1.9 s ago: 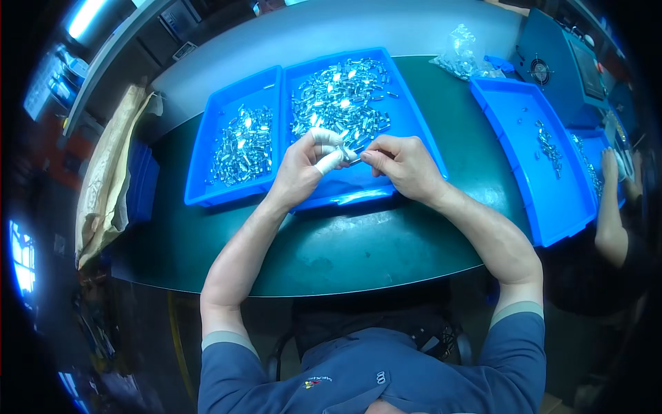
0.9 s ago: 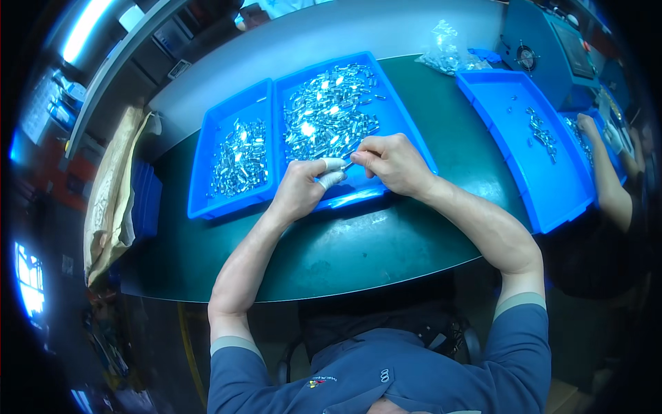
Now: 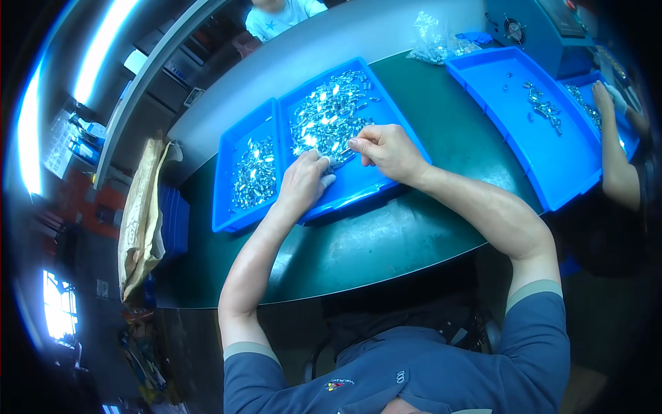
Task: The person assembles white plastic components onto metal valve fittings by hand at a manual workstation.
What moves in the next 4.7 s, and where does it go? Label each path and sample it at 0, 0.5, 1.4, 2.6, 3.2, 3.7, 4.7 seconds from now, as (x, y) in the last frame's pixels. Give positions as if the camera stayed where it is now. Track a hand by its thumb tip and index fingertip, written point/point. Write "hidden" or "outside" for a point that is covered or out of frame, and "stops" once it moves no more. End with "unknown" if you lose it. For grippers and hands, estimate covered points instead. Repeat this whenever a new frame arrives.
thin metal rod tool: (345, 152) (345, 152) (348, 153) hidden (353, 131) (349, 144) (346, 151)
left hand: (328, 179)/(330, 166) (335, 181)/(333, 168) (333, 158)/(335, 153) (271, 153)/(265, 142) (351, 166)/(345, 159) (327, 148)/(325, 140) (334, 157)/(335, 152)
right hand: (351, 141)/(360, 154) (350, 143)/(357, 155) (352, 143)/(358, 154) (357, 122)/(359, 137) (360, 123)/(364, 139) (354, 135)/(362, 150) (353, 141)/(360, 158)

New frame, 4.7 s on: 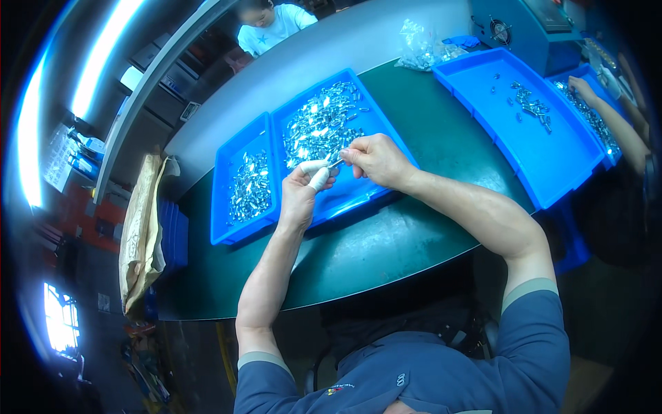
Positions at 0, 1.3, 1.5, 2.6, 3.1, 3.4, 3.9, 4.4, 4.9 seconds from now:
left hand: (325, 169)/(326, 163) (336, 174)/(334, 166) (329, 179)/(329, 170) (337, 180)/(334, 172) (336, 178)/(335, 171) (275, 172)/(270, 159) (334, 178)/(331, 170) (341, 178)/(336, 171) (332, 181)/(326, 173)
right hand: (342, 152)/(351, 168) (344, 156)/(351, 163) (338, 165)/(347, 168) (343, 160)/(358, 170) (345, 158)/(355, 169) (345, 146)/(356, 163) (346, 151)/(357, 166) (346, 160)/(358, 166) (342, 160)/(354, 172)

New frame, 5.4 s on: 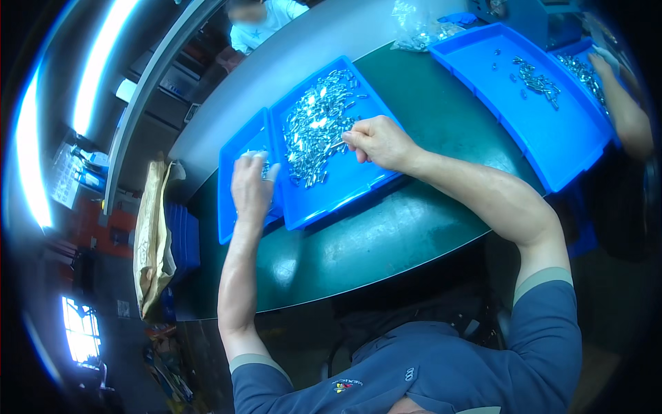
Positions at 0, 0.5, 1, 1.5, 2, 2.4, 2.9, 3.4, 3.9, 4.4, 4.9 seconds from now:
thin metal rod tool: (338, 145) (338, 160) (342, 167) (341, 164) (342, 154) (340, 162) (341, 168) (341, 169) (339, 167) (338, 172) (336, 175)
left hand: (282, 167)/(273, 159) (329, 179)/(324, 171) (335, 179)/(331, 171) (333, 178)/(329, 169) (312, 177)/(305, 170) (330, 177)/(327, 170) (335, 176)/(331, 170) (334, 168)/(331, 161) (328, 185)/(325, 177) stops
right hand: (342, 135)/(354, 151) (343, 149)/(358, 160) (346, 157)/(359, 161) (345, 153)/(359, 163) (345, 143)/(356, 158) (343, 152)/(357, 161) (344, 160)/(358, 165) (343, 159)/(356, 168) (343, 158)/(354, 166) (340, 163)/(353, 169) (338, 168)/(350, 170)

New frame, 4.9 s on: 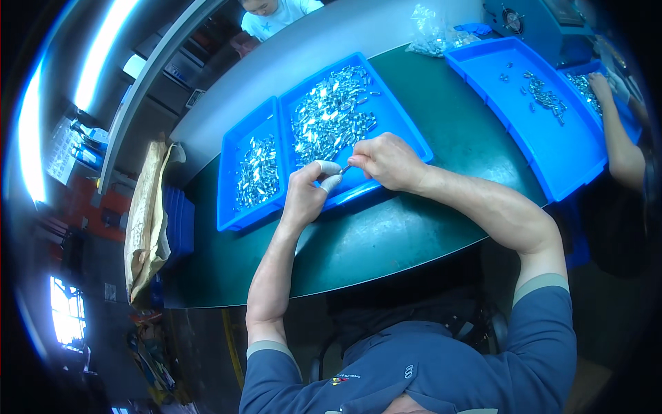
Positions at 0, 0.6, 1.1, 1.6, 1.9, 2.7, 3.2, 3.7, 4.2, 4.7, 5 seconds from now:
thin metal rod tool: (346, 168) (346, 153) (347, 136) (351, 145) (352, 148) (351, 145) (348, 159) (348, 156) (349, 155) (349, 158) (354, 131)
small metal valve fitting: hidden hidden (331, 152) (341, 149) (346, 151) hidden hidden hidden hidden hidden hidden
left hand: (339, 178)/(337, 170) (293, 169)/(289, 159) (332, 161)/(331, 149) (334, 150)/(332, 145) (340, 155)/(343, 146) (310, 171)/(305, 162) (331, 159)/(331, 149) (333, 160)/(330, 154) (340, 164)/(342, 155) (340, 167)/(344, 159) (295, 163)/(289, 155)
right hand: (349, 161)/(360, 164) (353, 145)/(364, 158) (360, 129)/(363, 140) (358, 140)/(365, 147) (360, 140)/(365, 146) (357, 138)/(366, 151) (353, 152)/(362, 159) (355, 148)/(364, 157) (355, 148)/(364, 157) (354, 150)/(364, 160) (362, 123)/(368, 139)

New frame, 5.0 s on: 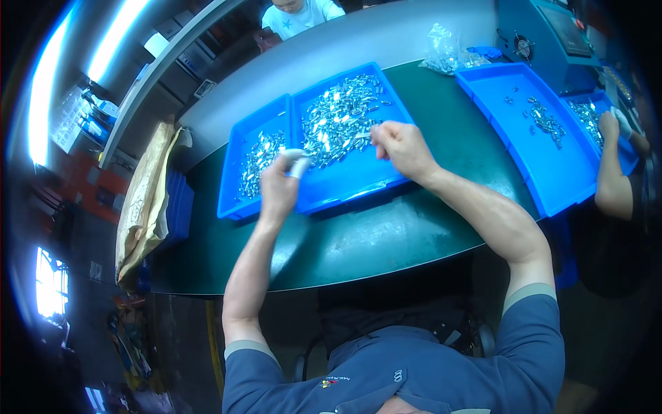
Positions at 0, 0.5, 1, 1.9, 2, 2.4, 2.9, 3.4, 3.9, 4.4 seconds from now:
thin metal rod tool: (363, 136) (392, 99) (367, 153) (367, 167) (367, 167) (370, 142) (367, 150) (365, 159) (369, 147) (371, 136)
small metal valve fitting: hidden hidden (349, 167) (362, 172) (360, 172) hidden hidden hidden hidden hidden
left hand: (302, 161)/(297, 153) (339, 163)/(334, 157) (345, 174)/(342, 168) (359, 178)/(358, 170) (358, 178)/(357, 170) (291, 155)/(286, 142) (341, 158)/(337, 149) (357, 169)/(354, 160) (344, 171)/(342, 163) (355, 153)/(344, 150)
right hand: (371, 129)/(375, 145) (408, 95)/(403, 110) (373, 147)/(382, 156) (376, 161)/(383, 166) (375, 159)/(383, 165) (377, 136)/(382, 148) (374, 143)/(381, 154) (373, 152)/(380, 158) (378, 140)/(385, 153) (380, 130)/(383, 145)

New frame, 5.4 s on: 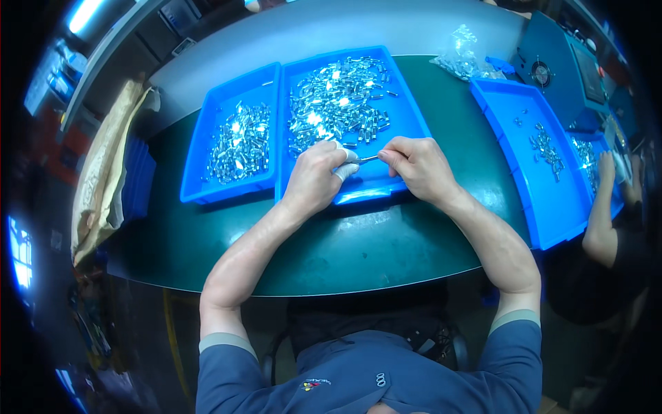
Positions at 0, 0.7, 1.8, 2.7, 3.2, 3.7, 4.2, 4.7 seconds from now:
thin metal rod tool: (370, 158) (378, 132) (364, 157) (367, 152) (370, 141) (366, 159) (370, 148) (370, 150)
left hand: (353, 169)/(353, 160) (290, 125)/(286, 112) (349, 141)/(351, 136) (340, 159)/(340, 152) (333, 155)/(332, 144) (347, 148)/(350, 139) (351, 148)/(350, 144) (355, 156)/(356, 149)
right hand: (380, 154)/(385, 162) (390, 127)/(390, 142) (375, 150)/(379, 158) (380, 142)/(382, 156) (384, 134)/(387, 151) (376, 151)/(381, 161) (382, 143)/(385, 154) (381, 144)/(385, 155)

